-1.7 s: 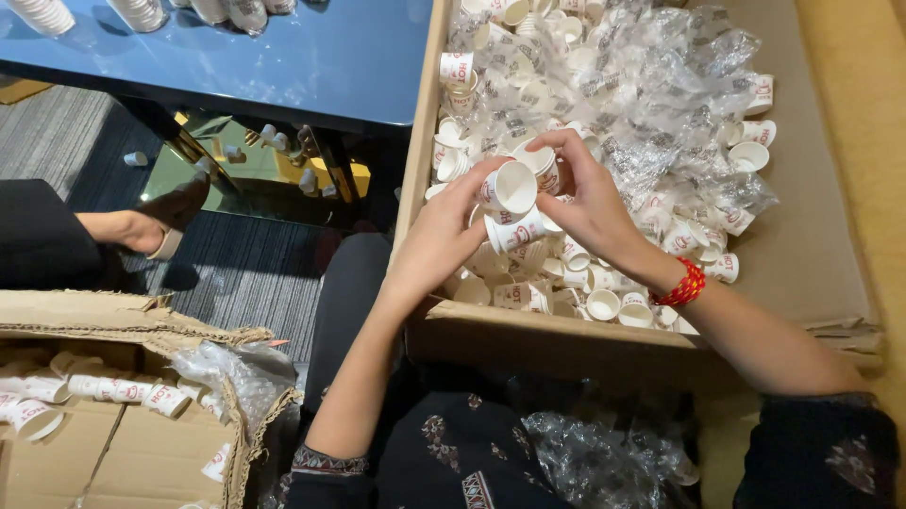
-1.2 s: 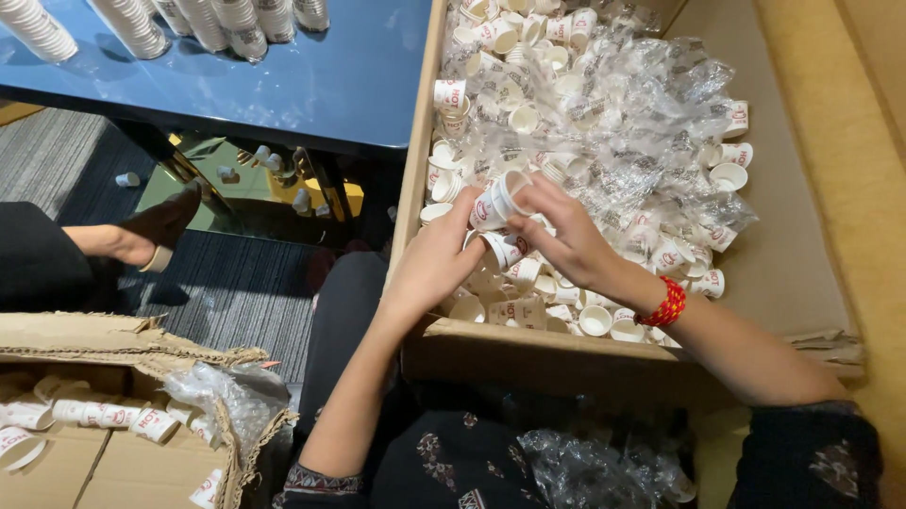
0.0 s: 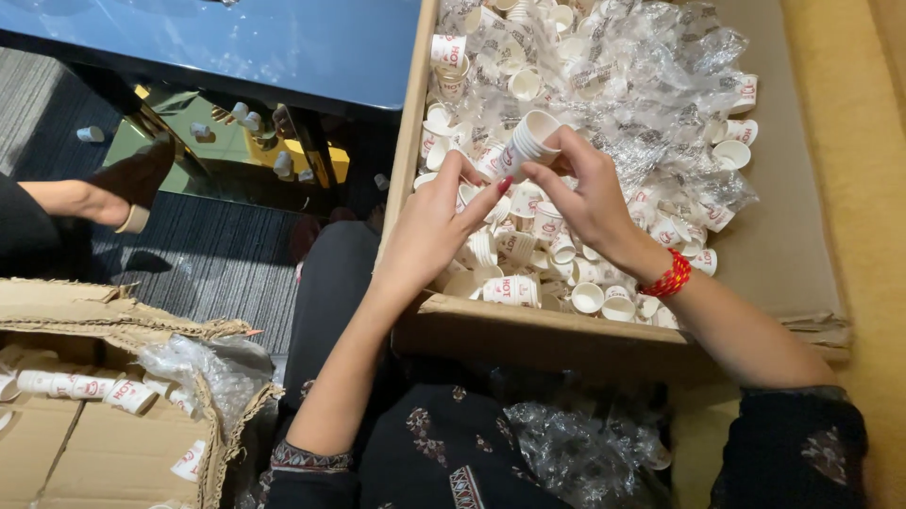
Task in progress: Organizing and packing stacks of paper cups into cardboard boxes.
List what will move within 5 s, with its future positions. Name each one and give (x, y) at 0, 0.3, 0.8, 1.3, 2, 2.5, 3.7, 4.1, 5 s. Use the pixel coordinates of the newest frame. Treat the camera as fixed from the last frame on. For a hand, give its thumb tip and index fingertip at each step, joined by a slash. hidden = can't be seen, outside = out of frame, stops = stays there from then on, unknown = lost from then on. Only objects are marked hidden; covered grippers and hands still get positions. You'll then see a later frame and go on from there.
stack of white paper cups: (507, 158) (479, 209) (480, 180) (485, 197) (490, 200) stops
left hand: (500, 192)/(472, 179) (510, 203)/(491, 180) (495, 180)/(488, 149) (514, 210)/(480, 148) (506, 223)/(490, 160) (495, 227)/(476, 162) (491, 239)/(486, 141) (487, 236)/(501, 154) (488, 239)/(497, 159)
right hand: (525, 172)/(527, 162) (502, 223)/(487, 223) (485, 261)/(466, 240) (550, 147)/(548, 126) (515, 255)/(497, 234) (521, 188)/(507, 156) (525, 187)/(517, 159) (518, 224)/(524, 210) (525, 197)/(516, 161)

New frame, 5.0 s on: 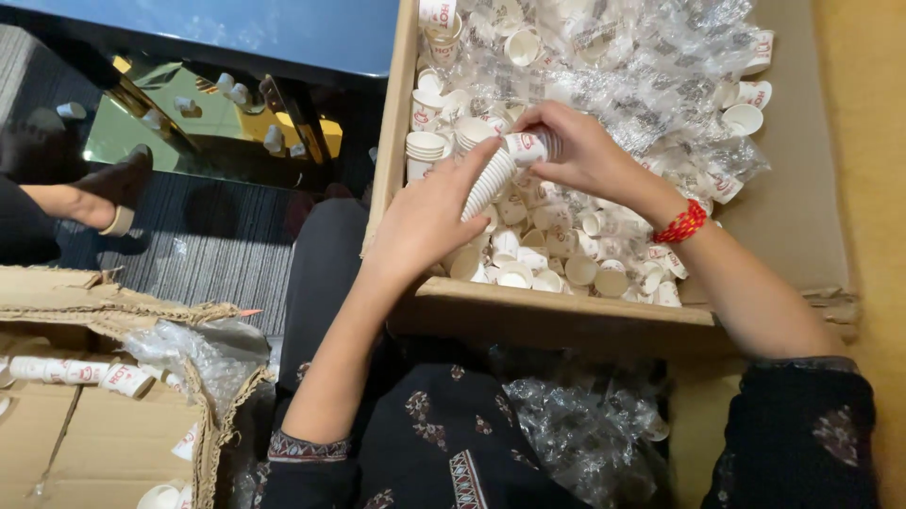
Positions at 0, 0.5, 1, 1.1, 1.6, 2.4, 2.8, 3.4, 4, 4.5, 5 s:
stack of white paper cups: (488, 181) (485, 165) outside outside outside stops
short stack of paper cups: hidden hidden hidden hidden hidden (416, 123) (456, 149) outside outside outside outside
clear printed plastic sleeve: hidden hidden hidden hidden hidden hidden hidden hidden hidden (545, 137) (554, 167)
left hand: (485, 220)/(493, 135) (508, 192)/(475, 87) outside outside (314, 11)/outside outside (454, 203)/(405, 128) (262, 21)/outside outside (423, 45)/outside (407, 126)/(406, 75)
right hand: (523, 174)/(513, 136) (509, 180)/(481, 120) (307, 56)/(286, 2) (289, 32)/outside outside (438, 141)/(421, 116) (485, 149)/(478, 149) (476, 187)/(485, 129) (463, 198)/(457, 149) (522, 139)/(535, 120) (519, 113)/(531, 99)

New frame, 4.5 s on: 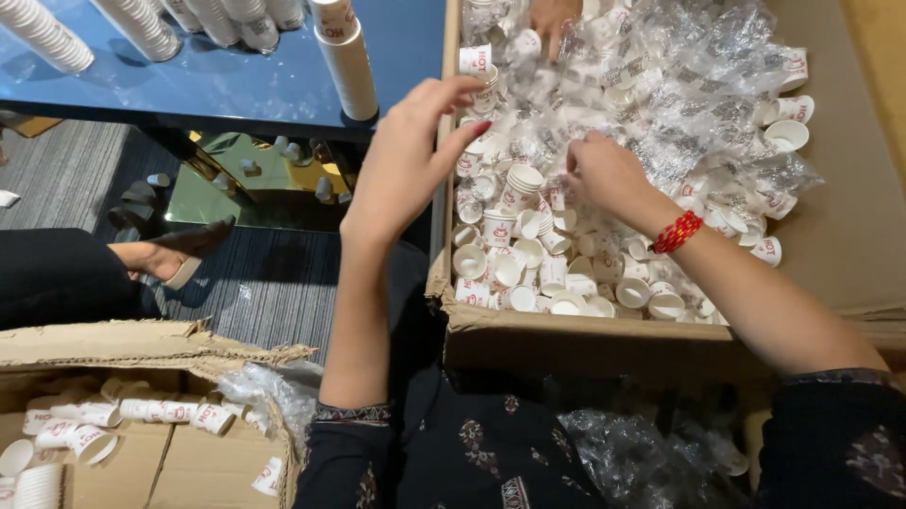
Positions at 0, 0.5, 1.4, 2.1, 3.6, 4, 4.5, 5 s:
stack of white paper cups: (347, 61) (347, 61) (347, 61) (347, 61) (697, 139) (597, 137) (592, 195) (561, 218)
clear printed plastic sleeve: (587, 177) (598, 212) (388, 299) (376, 184) (696, 131) (609, 135) (602, 193) (567, 220)
left hand: (477, 115)/(470, 76) (468, 188)/(465, 144) (359, 161)/(366, 142) (314, 102)/(316, 97) (657, 38)/(642, 25) (585, 76)/(573, 75) (638, 154)/(612, 123) (594, 161)/(566, 137)
right hand: (565, 181)/(576, 162) (561, 157)/(571, 143) (450, 184)/(439, 103) (414, 79)/(416, 90) (682, 48)/(611, 82) (662, 70)/(632, 80) (636, 103)/(632, 107) (589, 152)/(593, 161)

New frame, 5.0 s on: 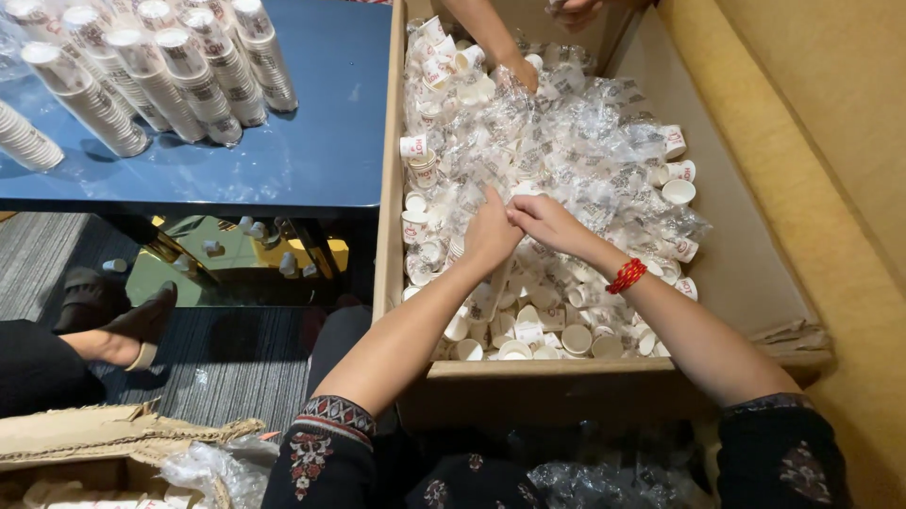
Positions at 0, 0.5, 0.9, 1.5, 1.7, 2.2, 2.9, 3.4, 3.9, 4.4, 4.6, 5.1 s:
stack of white paper cups: (495, 269) (547, 199) (457, 145) (479, 141) (465, 136) (226, 100) (137, 98) (166, 127) stops
clear printed plastic sleeve: (495, 269) (547, 199) (451, 144) (474, 138) (454, 136) (214, 104) (137, 97) (166, 127) stops
stack of white paper cups: hidden hidden hidden hidden hidden hidden hidden hidden (463, 277) (467, 303) (467, 297) (471, 290)
left hand: (519, 218)/(494, 200) (537, 213)/(532, 166) (498, 160)/(495, 159) (515, 172)/(501, 167) (518, 168)/(504, 172) (294, 113)/(244, 109) (193, 146)/(147, 147) (300, 171)/(264, 150) (474, 295)/(454, 236) (477, 324)/(474, 267) (476, 321)/(473, 266) (460, 302)/(458, 266)
right hand: (511, 210)/(517, 218) (544, 176)/(524, 181) (519, 188)/(507, 179) (524, 201)/(523, 200) (525, 193)/(512, 184) (474, 227)/(465, 227) (491, 348)/(468, 337) (475, 360)/(442, 318) (476, 244)/(465, 244) (476, 269)/(484, 200) (481, 304)/(480, 247) (468, 314)/(446, 290)

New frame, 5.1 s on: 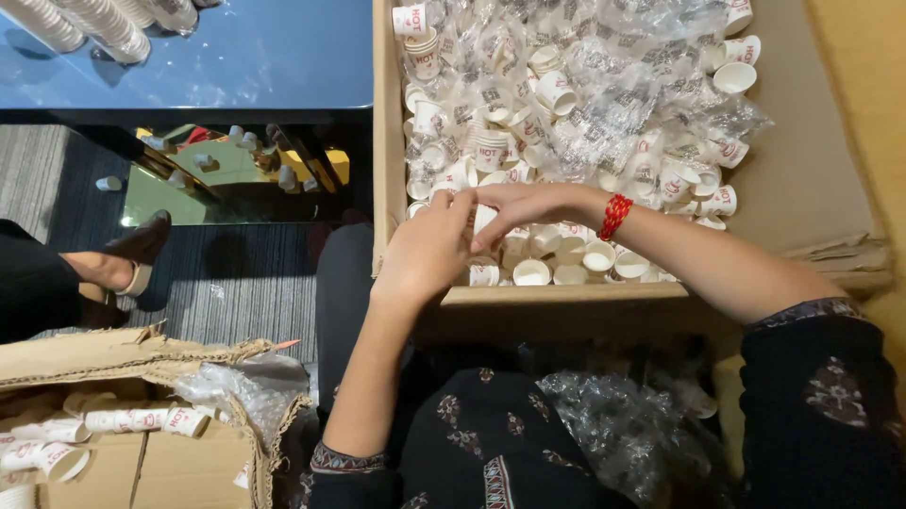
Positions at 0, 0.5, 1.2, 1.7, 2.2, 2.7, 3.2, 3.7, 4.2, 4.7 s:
stack of white paper cups: (481, 223) (488, 208) (481, 186) (460, 196) (471, 208) (456, 201) (469, 210) (458, 208) (464, 194) (463, 190)
left hand: (470, 237)/(468, 199) (492, 239)/(467, 199) (467, 230)/(466, 141) (465, 234)/(439, 142) (481, 241)/(469, 173) (452, 239)/(436, 152) (459, 238)/(468, 167) (469, 234)/(447, 170) (465, 238)/(433, 142) (464, 233)/(458, 146)
right hand: (478, 249)/(455, 221) (501, 213)/(492, 184) (483, 182)/(471, 167) (477, 190)/(478, 203) (470, 248)/(450, 226) (481, 160)/(461, 144) (473, 187)/(456, 192) (474, 250)/(448, 231) (480, 183)/(459, 151) (479, 188)/(438, 118)

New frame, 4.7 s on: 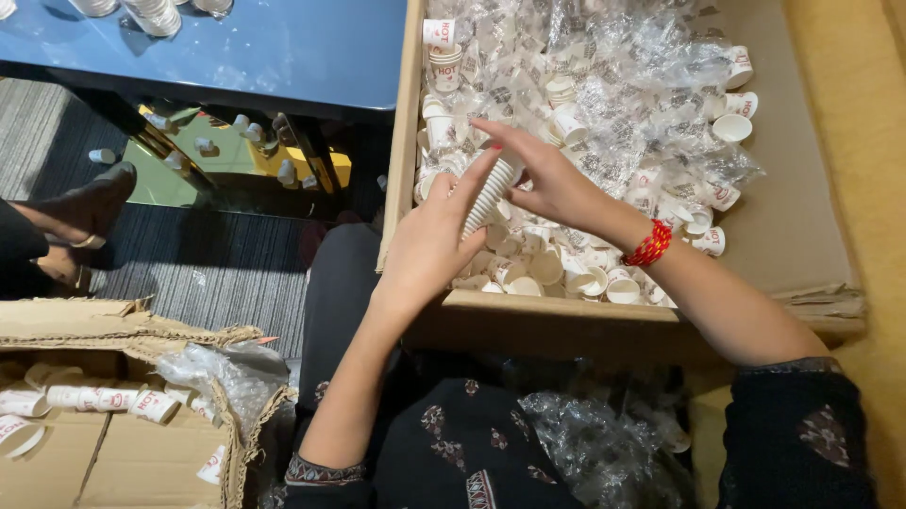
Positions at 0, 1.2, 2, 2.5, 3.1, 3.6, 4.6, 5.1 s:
stack of white paper cups: (488, 195) (490, 196) (491, 195) (491, 183) (490, 176) (505, 161) (325, 27) outside
left hand: (484, 237)/(493, 150) (483, 241)/(486, 142) (482, 237)/(486, 140) (485, 236)/(476, 136) (488, 230)/(466, 129) (489, 236)/(474, 134) (341, 37)/outside (317, 5)/outside
right hand: (502, 195)/(473, 121) (493, 191)/(478, 169) (489, 176)/(479, 169) (526, 136)/(482, 154) (495, 225)/(491, 207) (542, 117)/(531, 118) (388, 97)/(373, 52) outside

